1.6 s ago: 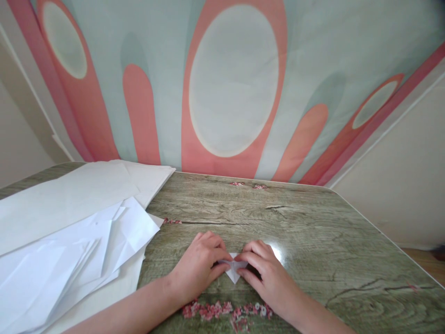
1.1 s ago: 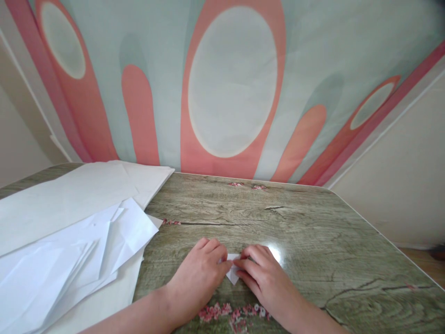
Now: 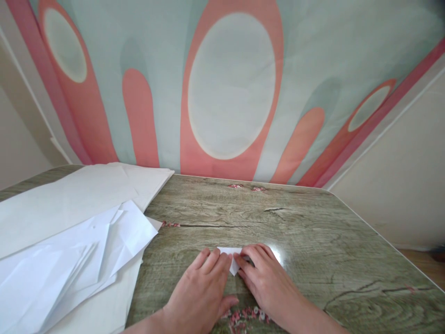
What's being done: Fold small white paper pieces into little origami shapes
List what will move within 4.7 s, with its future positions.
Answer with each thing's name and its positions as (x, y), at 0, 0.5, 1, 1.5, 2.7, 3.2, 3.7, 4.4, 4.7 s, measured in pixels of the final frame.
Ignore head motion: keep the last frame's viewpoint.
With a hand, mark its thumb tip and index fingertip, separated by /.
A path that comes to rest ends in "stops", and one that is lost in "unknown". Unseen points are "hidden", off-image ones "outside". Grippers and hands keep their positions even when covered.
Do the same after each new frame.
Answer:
left hand: (237, 299)/(232, 263) (238, 301)/(231, 262) (239, 299)/(234, 259) (239, 296)/(232, 262) (225, 285)/(220, 254) (222, 279)/(220, 255) (223, 265)/(219, 260) (223, 266)/(219, 255) (223, 268)/(221, 251)
right hand: (241, 269)/(234, 262) (242, 269)/(234, 261) (242, 273)/(234, 258) (252, 263)/(247, 258) (245, 269)/(236, 258) (256, 266)/(244, 257) (257, 266)/(242, 259) (245, 261)/(242, 266) (243, 263)/(243, 260)

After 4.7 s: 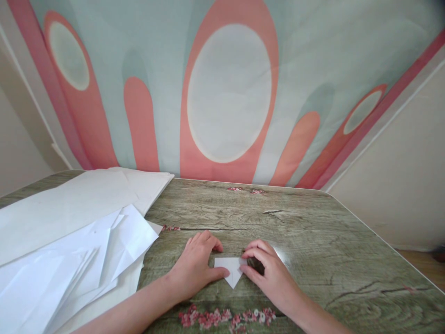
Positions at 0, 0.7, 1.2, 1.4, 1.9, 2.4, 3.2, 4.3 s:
small folded white paper: (232, 269) (233, 274) (237, 263) (236, 263) (233, 261) (234, 261) (233, 260) (234, 257)
left hand: (224, 271)/(221, 254) (226, 279)/(221, 268) (228, 263)/(234, 268) (228, 264)/(234, 271) (225, 269)/(227, 273) (227, 268)/(227, 274) (225, 261)/(227, 260) (220, 273)/(240, 263)
right hand: (243, 266)/(243, 263) (246, 272)/(243, 257) (248, 266)/(244, 271) (245, 269)/(242, 275) (241, 274)/(236, 274) (243, 272)/(242, 276) (246, 264)/(249, 271) (244, 258)/(248, 267)

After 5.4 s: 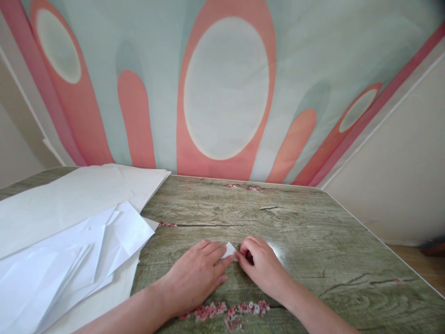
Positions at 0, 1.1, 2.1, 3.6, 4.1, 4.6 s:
left hand: (228, 279)/(236, 259) (230, 277)/(237, 256) (229, 279)/(236, 258) (215, 276)/(218, 258) (214, 273)/(216, 257) (220, 260)/(219, 260)
right hand: (240, 254)/(244, 259) (240, 262)/(234, 261) (246, 259)/(239, 257) (236, 265)/(234, 261) (245, 266)/(243, 265) (250, 259)/(241, 262)

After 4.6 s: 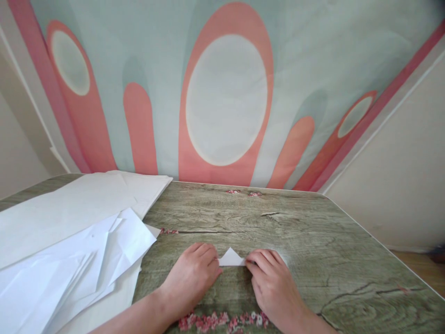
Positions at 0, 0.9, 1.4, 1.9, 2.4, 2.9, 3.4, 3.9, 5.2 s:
small folded white paper: (231, 259) (231, 258) (234, 248) (231, 249) (229, 252) (227, 259) (229, 249) (231, 247) (225, 255)
left hand: (222, 267)/(221, 268) (224, 268)/(230, 263) (233, 249)/(241, 251) (230, 246)/(237, 241) (227, 245)/(229, 247) (231, 275)/(234, 247) (229, 259)/(236, 243) (227, 246)/(238, 245) (225, 254)/(229, 256)
right hand: (252, 267)/(243, 270) (243, 266)/(234, 259) (247, 237)/(237, 236) (242, 241)/(233, 237) (241, 243)/(233, 242) (238, 243)/(232, 242) (241, 241)/(234, 239) (237, 244)/(231, 243) (237, 255)/(231, 260)

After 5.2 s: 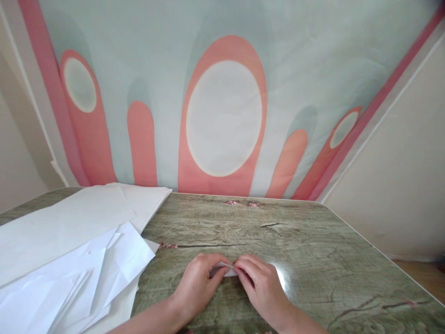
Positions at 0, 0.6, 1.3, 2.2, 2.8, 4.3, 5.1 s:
small folded white paper: (227, 270) (222, 266) (220, 269) (224, 267) (224, 266) (233, 251) (233, 251)
left hand: (226, 269)/(231, 271) (225, 262)/(226, 268) (229, 266)/(229, 274) (229, 271)/(228, 255) (228, 270)/(228, 260) (222, 248)/(225, 256) (217, 250)/(218, 251)
right hand: (239, 269)/(233, 275) (243, 268)/(233, 262) (236, 270)/(235, 278) (237, 266)/(240, 270) (239, 268)/(235, 270) (243, 258)/(242, 265) (241, 259)/(242, 266)

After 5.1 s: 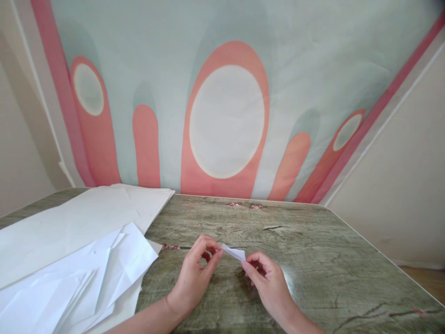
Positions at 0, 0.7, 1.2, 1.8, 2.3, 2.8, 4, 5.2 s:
small folded white paper: (235, 253) (235, 255) (234, 256) (234, 256) (235, 259) (234, 257) (238, 258) (240, 267)
left hand: (220, 251)/(220, 253) (220, 254)/(223, 252) (221, 255)/(221, 252) (222, 255)/(223, 253) (224, 261)/(227, 263) (222, 257)/(224, 249) (221, 264)/(230, 261) (226, 267)/(227, 274)
right hand: (243, 261)/(245, 269) (242, 264)/(244, 272) (241, 266)/(243, 275) (245, 264)/(245, 271) (249, 261)/(246, 265) (246, 262)/(246, 269) (248, 266)/(251, 278) (254, 263)/(248, 267)

